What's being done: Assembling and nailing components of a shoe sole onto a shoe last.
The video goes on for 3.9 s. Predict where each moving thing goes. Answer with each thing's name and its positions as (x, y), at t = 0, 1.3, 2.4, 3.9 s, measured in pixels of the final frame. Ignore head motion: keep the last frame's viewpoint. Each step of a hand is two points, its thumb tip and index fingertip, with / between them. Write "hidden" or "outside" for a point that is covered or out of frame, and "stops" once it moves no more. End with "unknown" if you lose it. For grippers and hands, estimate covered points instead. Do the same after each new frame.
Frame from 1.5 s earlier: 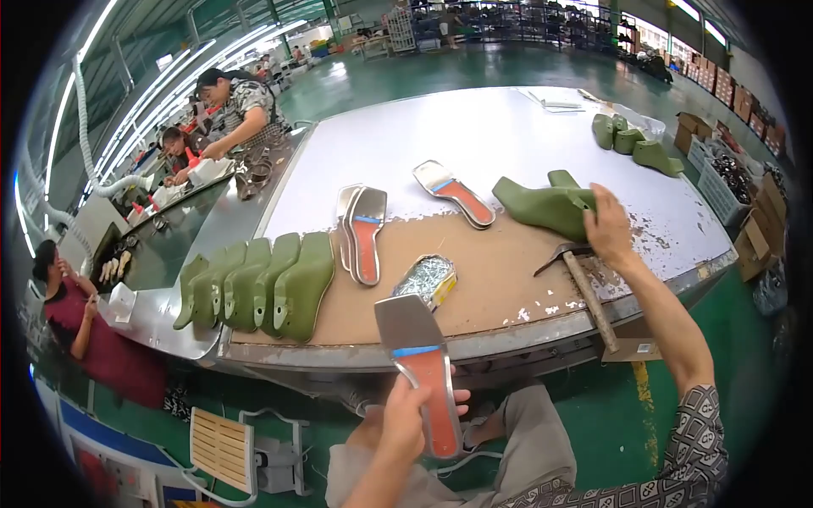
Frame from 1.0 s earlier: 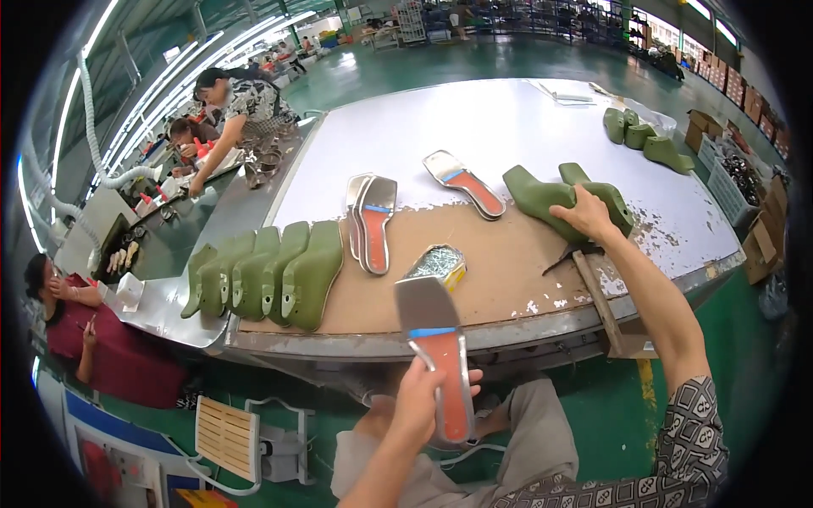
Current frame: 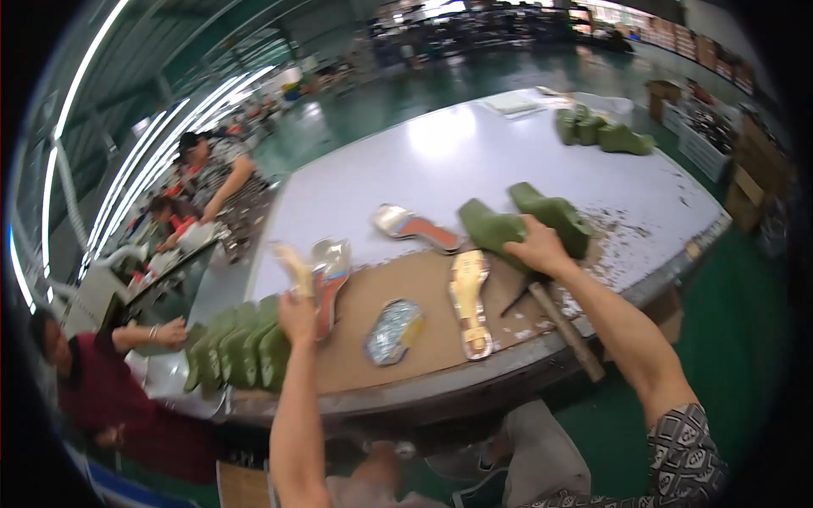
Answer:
green shoe last: (495, 234) (400, 417) (371, 458) (394, 459)
orange and silver insole with yellow underside: (296, 273) (323, 373) (335, 445) (332, 439)
left hand: (296, 289)/(287, 291) (347, 406)/(389, 380) (276, 385)/(255, 376) (298, 349)/(282, 346)
right hand: (508, 246)/(519, 217) (435, 466)/(431, 414) (423, 448)/(388, 439) (438, 452)/(396, 436)

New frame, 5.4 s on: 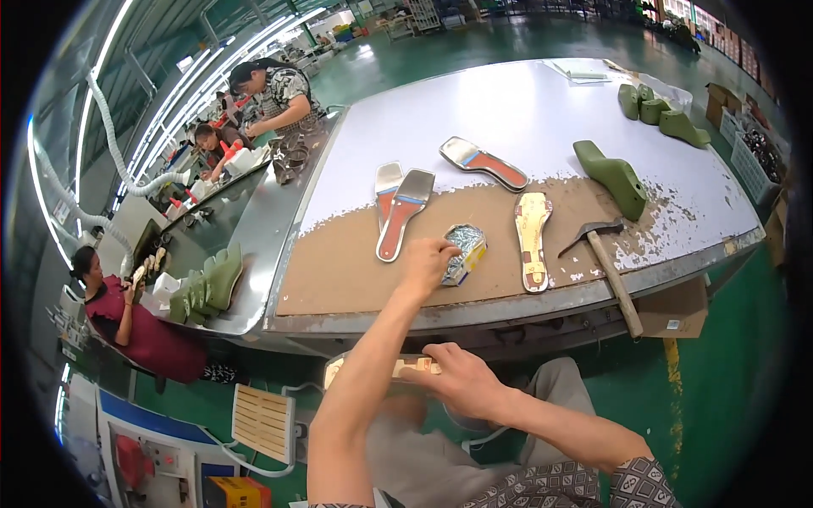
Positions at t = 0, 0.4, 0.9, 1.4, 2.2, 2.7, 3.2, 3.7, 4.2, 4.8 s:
wooden-handled hammer: (607, 267) (607, 267) (608, 263) (571, 281) (473, 336) (495, 339) (463, 327) (507, 273) (481, 345) (584, 291)
green shoe last: (404, 385) (403, 393) (442, 379) (442, 379) (436, 379) (440, 377) (436, 381) (438, 378) (438, 379) (429, 371)
orange and silver insole with yellow underside: (400, 368) (401, 375) (393, 383) (390, 382) (391, 383) (403, 379) (398, 386) (398, 384) (396, 385) (413, 367)
left hand: (456, 249)/(454, 246) (409, 324)/(412, 309) (429, 366)/(427, 361) (425, 363)/(425, 359) (433, 375)/(424, 365) (437, 390)/(420, 356) (438, 391)/(417, 359) (439, 389)/(417, 359) (436, 390)/(407, 345) (419, 385)/(404, 344)
right hand: (436, 387)/(405, 372) (436, 383)/(413, 375) (623, 297)/(623, 269) (598, 334)/(591, 297) (532, 386)/(497, 352) (548, 380)/(525, 345) (535, 368)/(506, 337) (534, 369)/(517, 327) (526, 402)/(518, 364) (608, 334)/(600, 308)

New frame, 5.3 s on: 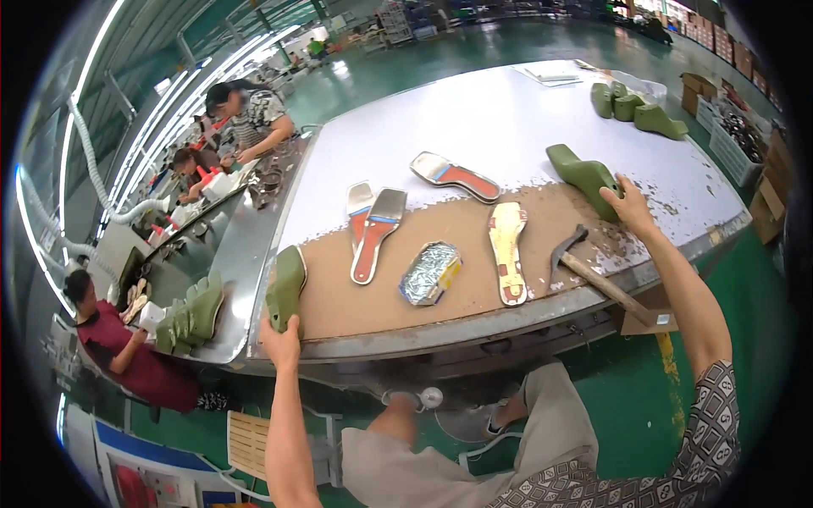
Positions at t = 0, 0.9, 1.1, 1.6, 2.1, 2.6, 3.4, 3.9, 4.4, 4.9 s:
wooden-handled hammer: (594, 277) (594, 277) (594, 277) (594, 277) (594, 277) (594, 277) (594, 277) (594, 277) (591, 265) (475, 381)
green shoe last: (586, 180) (573, 177) (446, 267) (351, 400) (357, 398) (369, 399) (369, 400) (361, 400) (328, 405) (320, 410)
orange and silver insole with yellow underside: (508, 251) (459, 224) (446, 243) (344, 370) (379, 411) (380, 402) (378, 411) stops
left hand: (292, 316)/(273, 311) (460, 220)/(464, 225) (428, 241)/(459, 237) (262, 380)/(281, 342) (348, 354)/(345, 332) (437, 270)/(435, 268) (403, 299)/(401, 290) (394, 400)/(390, 395) (416, 401)/(413, 393) (419, 400)/(415, 393)
right hand: (609, 192)/(618, 178) (596, 186)/(588, 193) (522, 279)/(519, 245) (435, 395)/(411, 362) (433, 407)/(400, 407) (426, 409)/(400, 406) (427, 412)/(397, 410) (522, 338)/(519, 308) (607, 296)/(599, 265) (522, 419)/(479, 393)

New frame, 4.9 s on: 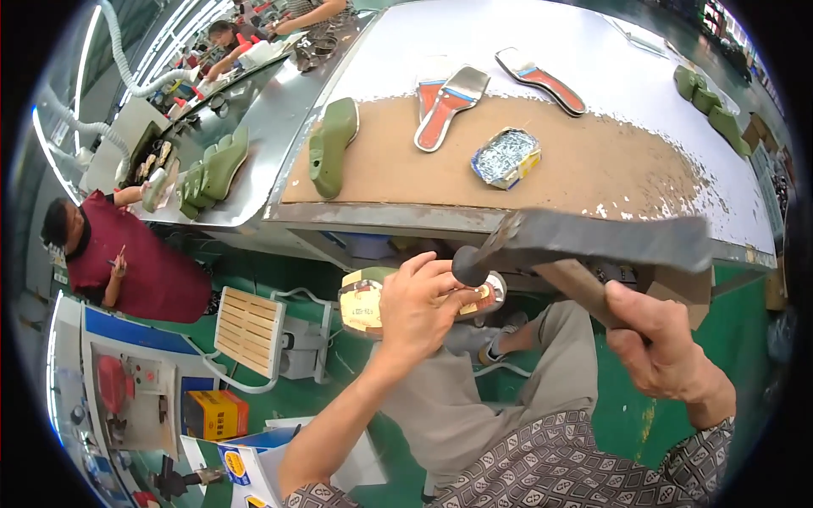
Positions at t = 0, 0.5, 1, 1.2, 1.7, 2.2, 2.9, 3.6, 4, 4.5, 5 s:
wooden-handled hammer: (578, 273) (583, 246) (615, 212) (522, 258) (518, 222) (602, 194) (637, 195) stops
black metal pincers: hidden hidden hidden hidden hidden hidden hidden (619, 276) (503, 256) (569, 214) (686, 158)
green shoe last: (375, 277) (451, 306) (445, 306) (449, 306) (450, 301) (445, 306) (474, 314) (452, 316) (452, 302) (472, 296) (457, 311)
orange and silver insole with yellow underside: (422, 301) (427, 290) (424, 295) (426, 292) (426, 290) (429, 294) (431, 327) (436, 303) (430, 293) (431, 288) (441, 297)
left hand: (468, 295)/(466, 285) (458, 319)/(463, 266) (465, 315)/(466, 268) (468, 315)/(467, 269) (467, 311)/(465, 263) (461, 317)/(461, 270) (450, 332)/(454, 280) (461, 319)/(463, 271) (473, 316)/(468, 270) (476, 305)/(469, 259) (477, 268)/(471, 243)
right hand: (606, 334)/(596, 283) (620, 316)/(614, 267) (634, 317)/(637, 267) (588, 320)/(566, 277) (596, 302)/(576, 246) (638, 243)/(634, 214) (570, 271)/(573, 261) (627, 300)/(623, 281) (500, 255)/(502, 225) (569, 184)/(581, 192) (675, 171)/(690, 161)

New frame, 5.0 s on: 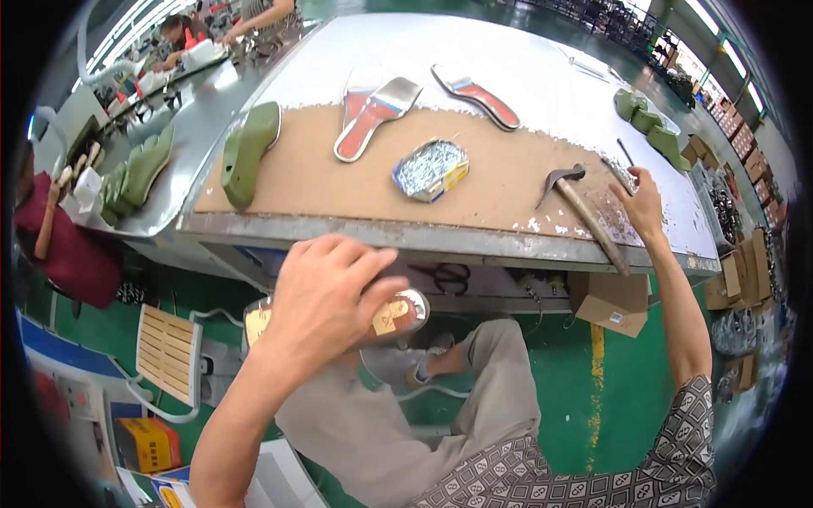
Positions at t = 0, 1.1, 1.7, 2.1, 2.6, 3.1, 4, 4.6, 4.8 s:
wooden-handled hammer: (581, 212) (581, 212) (583, 201) (592, 227) (498, 289) (570, 250) (655, 253) (479, 287) (469, 290)
green shoe last: (375, 333) (375, 308) (387, 301) (385, 306) (376, 323) (372, 326) (390, 322) (373, 327) (371, 329)
orange and silver insole with yellow underside: (356, 317) (334, 326) (336, 320) (334, 317) (327, 317) (342, 314) (360, 303) (345, 311) (343, 313)
left hand: (396, 285)/(389, 256) (404, 130)/(394, 122) (386, 312)/(386, 301) (379, 307)/(379, 299) (393, 309)/(386, 301) (370, 347)/(367, 288) (382, 340)/(374, 288) (374, 340)/(364, 288) (373, 340)/(363, 289)
right hand: (611, 184)/(628, 174) (573, 218)/(573, 194) (600, 238)/(594, 213) (605, 284)/(599, 249) (548, 343)/(534, 298) (581, 324)/(580, 274) (557, 340)/(569, 286) (514, 338)/(503, 288) (506, 349)/(498, 294)

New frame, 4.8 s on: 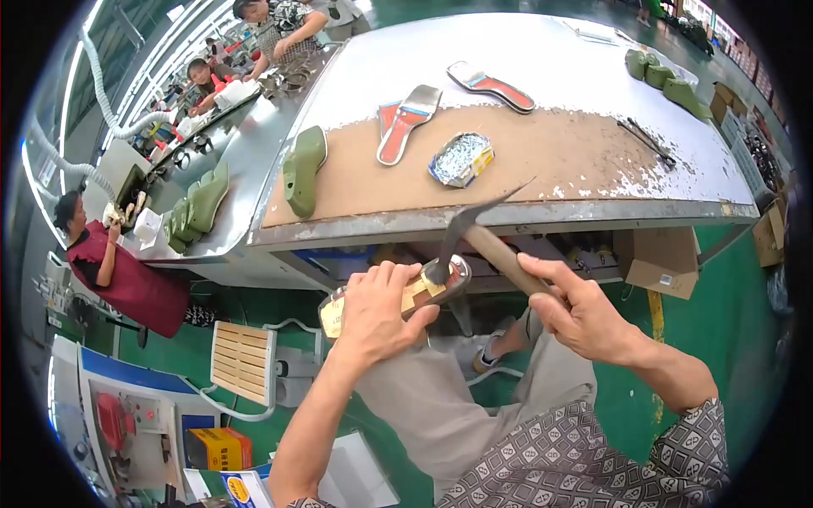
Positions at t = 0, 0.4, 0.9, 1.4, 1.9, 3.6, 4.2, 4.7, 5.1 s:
wooden-handled hammer: (493, 249) (515, 228) (547, 245) (520, 277) (558, 240) (597, 153) stops
green shoe last: (426, 298) (424, 299) (431, 285) (431, 290) (453, 278) (249, 168) stops
orange and silver insole with yellow underside: (404, 293) (404, 293) (381, 291) (375, 300) (409, 288) hidden hidden hidden hidden
orange and silver insole with yellow underside: (408, 123) (408, 123) (408, 123) (408, 123) (408, 123) (422, 107) (422, 118) (420, 152) (548, 140)
left hand: (431, 312)/(417, 269) (429, 314)/(414, 271) (397, 313)/(398, 266) (394, 318)/(395, 270) (421, 312)/(428, 246) (415, 140)/(403, 123) (410, 141)/(410, 136) (400, 179)/(407, 177) (517, 150)/(518, 151)
right hand: (541, 304)/(528, 256) (546, 302)/(535, 250) (557, 295)/(544, 266) (515, 343)/(522, 298) (563, 293)/(565, 256) (631, 206)/(625, 183) (609, 207)/(600, 178) (602, 195)/(601, 182) (591, 194)/(590, 180)

